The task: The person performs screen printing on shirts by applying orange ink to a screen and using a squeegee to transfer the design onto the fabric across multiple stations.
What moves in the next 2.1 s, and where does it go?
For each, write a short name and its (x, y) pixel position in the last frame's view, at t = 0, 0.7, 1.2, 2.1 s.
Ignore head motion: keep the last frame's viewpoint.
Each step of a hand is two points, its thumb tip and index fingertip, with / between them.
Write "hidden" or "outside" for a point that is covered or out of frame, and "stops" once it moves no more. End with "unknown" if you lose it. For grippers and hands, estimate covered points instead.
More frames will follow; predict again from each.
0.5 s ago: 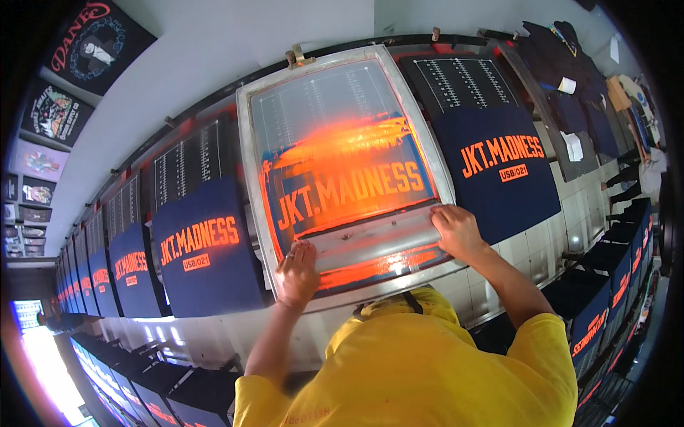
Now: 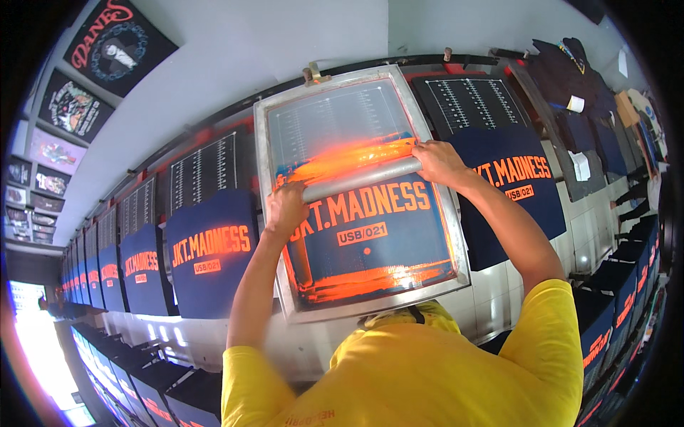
metal-handled squeegee: (358, 178) (372, 291) (357, 236) (339, 171)
left hand: (296, 200)/(301, 190) (308, 308)/(314, 296) (294, 256)/(299, 244) (265, 197)/(272, 185)
right hand: (422, 167)/(420, 158) (444, 281)/(439, 274) (426, 231)/(423, 224) (423, 158)/(420, 151)

